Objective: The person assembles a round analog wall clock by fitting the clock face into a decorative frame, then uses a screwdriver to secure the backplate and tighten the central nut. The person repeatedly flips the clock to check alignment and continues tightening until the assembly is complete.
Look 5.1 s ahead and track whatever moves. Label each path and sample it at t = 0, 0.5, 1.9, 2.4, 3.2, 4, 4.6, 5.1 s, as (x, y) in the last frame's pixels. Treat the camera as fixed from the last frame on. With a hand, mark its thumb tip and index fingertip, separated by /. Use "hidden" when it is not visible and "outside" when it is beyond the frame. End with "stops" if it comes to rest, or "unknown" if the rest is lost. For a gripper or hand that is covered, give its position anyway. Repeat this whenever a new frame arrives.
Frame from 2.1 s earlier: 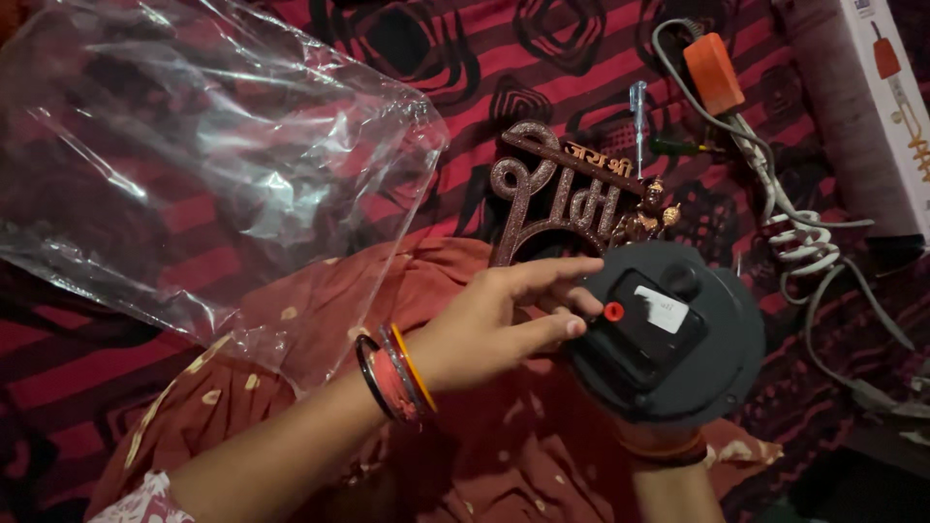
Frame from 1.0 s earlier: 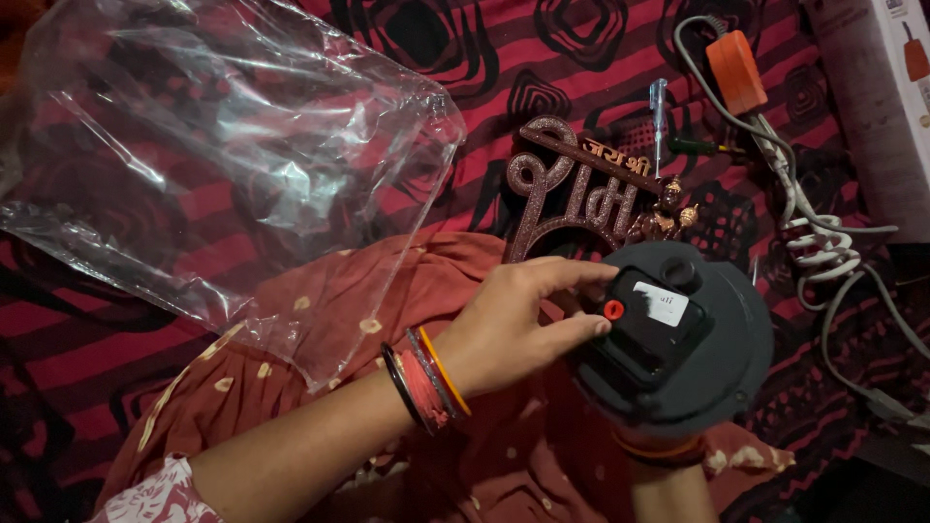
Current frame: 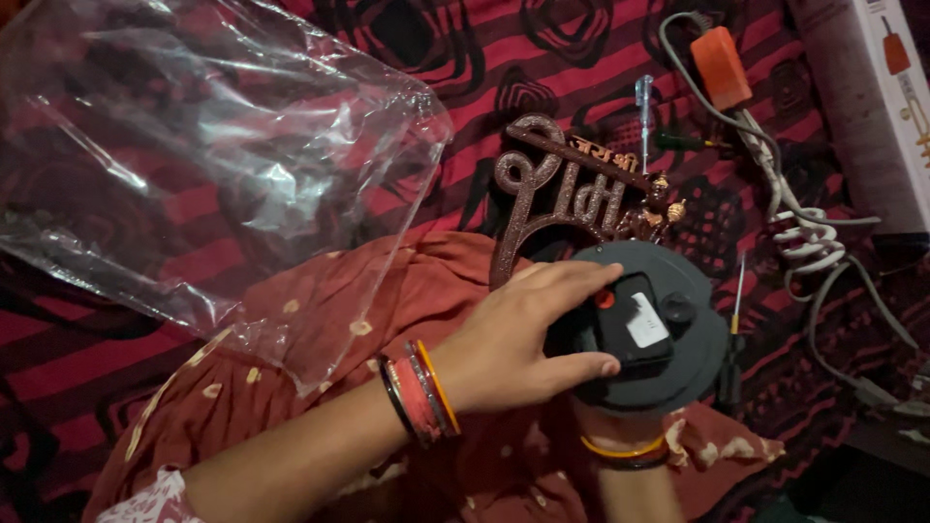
round black analog clock: (636, 327) (617, 330) (580, 302) (576, 291) (591, 297) (549, 185) (575, 249) (570, 264)
clear blue-handled screwdriver: (644, 118) (644, 118) (644, 118) (644, 118) (644, 118) (658, 96) (823, 189) (697, 303)
left hand: (606, 374)/(614, 268) (590, 378)/(612, 252) (559, 370)/(567, 266) (565, 359)/(564, 258) (552, 348)/(577, 259) (479, 194)/(533, 183) (550, 305)/(546, 216) (551, 336)/(554, 232)
right hand: (646, 314)/(607, 279) (656, 320)/(611, 281) (716, 339)/(724, 323) (729, 367)/(767, 345) (687, 354)/(700, 338) (663, 123)/(686, 112) (755, 200)/(771, 188) (658, 297)/(672, 289)

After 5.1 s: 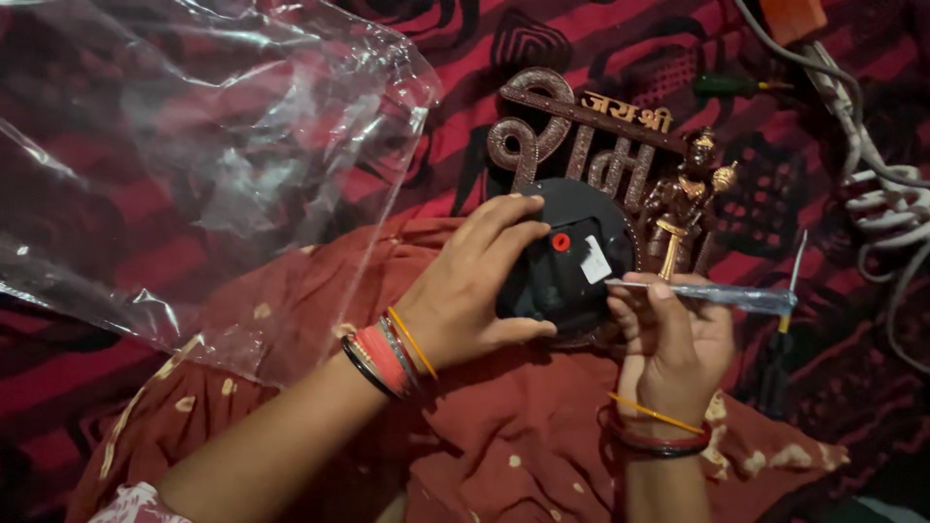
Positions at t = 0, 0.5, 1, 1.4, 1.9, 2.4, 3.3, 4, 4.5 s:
round black analog clock: (564, 259) (568, 260) (573, 258) (572, 252) (564, 251) (582, 250) stops
clear blue-handled screwdriver: (703, 293) (672, 355) (658, 351) (636, 320) (635, 333) (649, 341) (603, 346) (598, 358) (610, 369)
left hand: (549, 333)/(544, 226) (547, 331)/(550, 230) (548, 331)/(548, 238) (548, 322)/(553, 240) (546, 320)/(550, 242) (547, 322)/(549, 249) (548, 317)/(541, 218) stops
right hand: (663, 288)/(679, 278) (609, 323)/(643, 324) (590, 328)/(616, 323) (588, 326)/(603, 315) (584, 320)/(595, 308) (581, 330)/(597, 320) (563, 322)/(582, 320) (558, 325)/(579, 329) (556, 330)/(580, 336)

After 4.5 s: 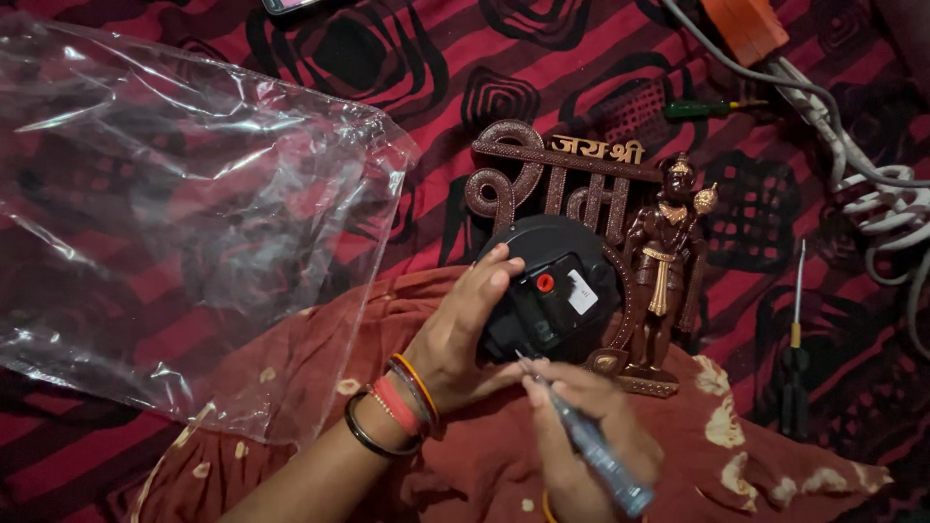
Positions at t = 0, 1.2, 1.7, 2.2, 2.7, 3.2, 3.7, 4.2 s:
round black analog clock: (549, 291) (544, 290) (538, 284) stops
clear blue-handled screwdriver: (580, 430) (708, 324) (666, 245) (621, 236) (611, 238) (602, 248) (593, 258) (609, 247)
left hand: (535, 361)/(501, 274) (548, 369)/(471, 226) (538, 358)/(486, 249) (535, 353)/(497, 251) unknown
right hand: (535, 382)/(559, 387) (657, 295)/(658, 280) (620, 241)/(650, 219) (584, 231)/(600, 220) (577, 232)/(597, 221) (566, 240)/(569, 224) (559, 253)/(545, 236) (571, 225)/(579, 228)

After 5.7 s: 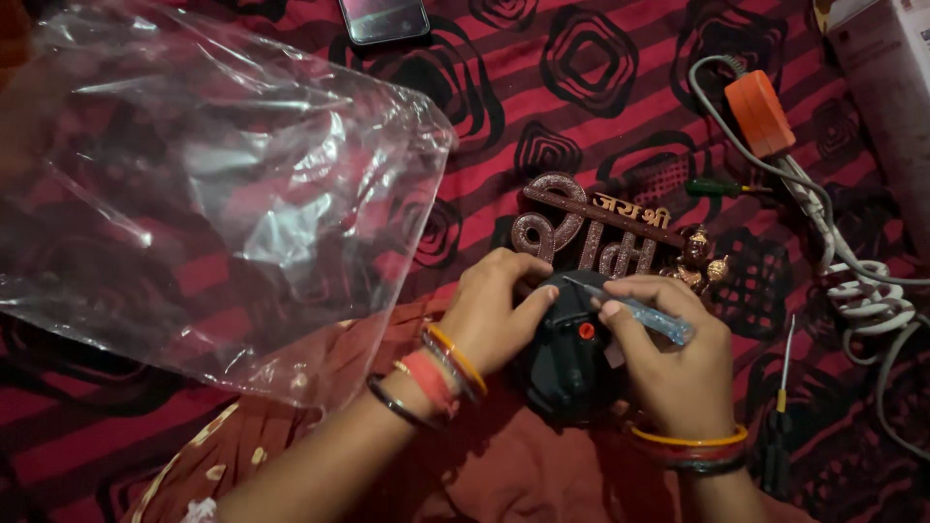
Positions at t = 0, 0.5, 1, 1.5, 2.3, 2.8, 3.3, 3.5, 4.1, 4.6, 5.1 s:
round black analog clock: (573, 346) (588, 353) (599, 378) (643, 360) (586, 329) (587, 329) (586, 330) (585, 331) (586, 330) (595, 334) (600, 334)
clear blue-handled screwdriver: (629, 307) (654, 332) (670, 344) (719, 348) (653, 334) (644, 337) (637, 333) (636, 332) (634, 330) (643, 332) (647, 340)
left hand: (554, 290)/(546, 265) (577, 318)/(562, 275) (579, 347)/(583, 313) (618, 335)/(620, 304) (563, 307)/(560, 280) (548, 305)/(548, 285) (548, 306)/(548, 284) (547, 306)/(547, 284) (548, 305)/(548, 283) (562, 314)/(559, 291) (566, 314)/(563, 290)
right hand: (613, 300)/(608, 287) (663, 335)/(668, 331) (682, 340)/(685, 335) (748, 360)/(758, 351) (674, 347)/(674, 327) (660, 346)/(666, 326) (645, 342)/(646, 324) (643, 339)/(645, 321) (639, 339)/(643, 321) (648, 341)/(665, 324) (658, 348)/(704, 324)

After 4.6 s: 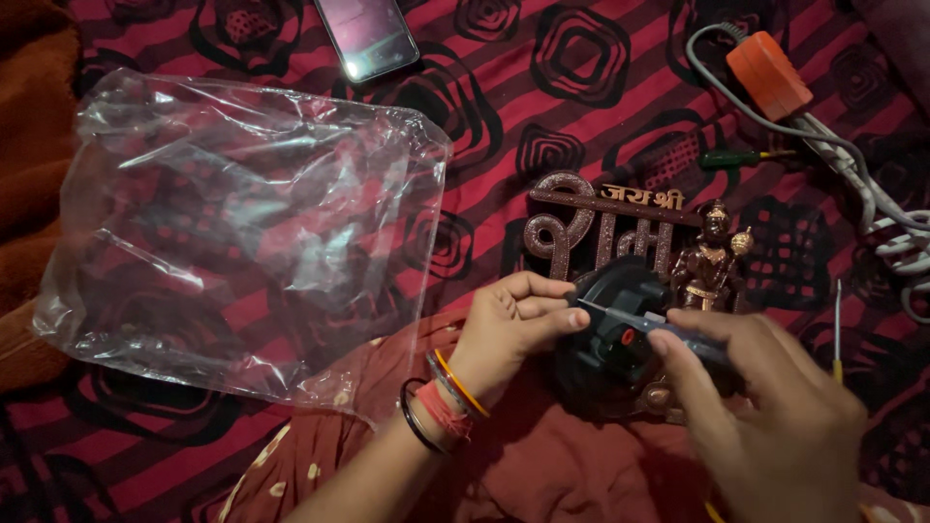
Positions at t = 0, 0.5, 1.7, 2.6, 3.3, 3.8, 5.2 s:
right hand: (666, 339)/(684, 318) (680, 345)/(730, 313) (681, 359)/(691, 326) (668, 340)/(705, 314) (689, 363)/(697, 307) (682, 315)/(722, 277) (687, 310)/(708, 276)

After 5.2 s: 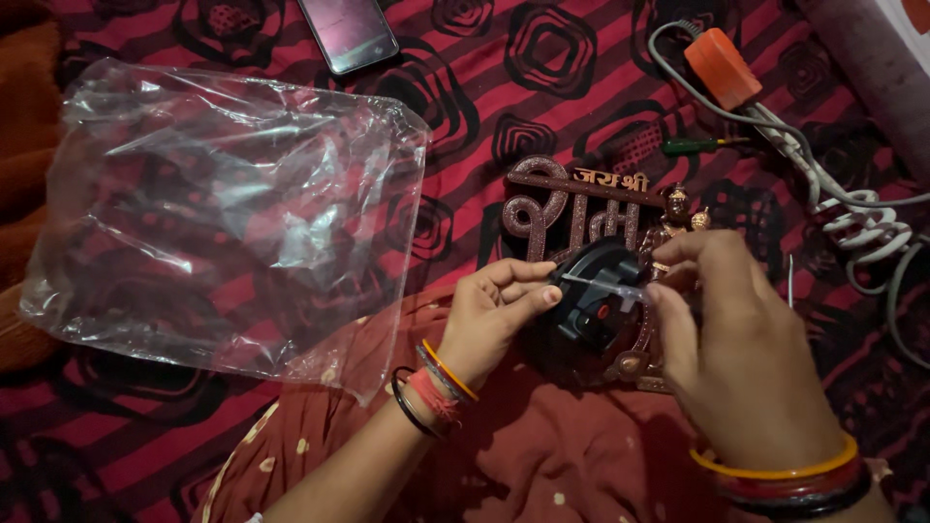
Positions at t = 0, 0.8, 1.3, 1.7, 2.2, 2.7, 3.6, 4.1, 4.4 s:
clear blue-handled screwdriver: (642, 295) (627, 284) (626, 295) (628, 286) (624, 296) (630, 296) (633, 285) (631, 298) (629, 300)
right hand: (660, 287)/(679, 255) (639, 279)/(663, 261) (635, 265)/(663, 242) (612, 283)/(661, 270) (635, 301)/(673, 273) (655, 278)/(690, 255) (660, 291)/(681, 274) (631, 302)/(652, 275) (635, 292)/(665, 273)

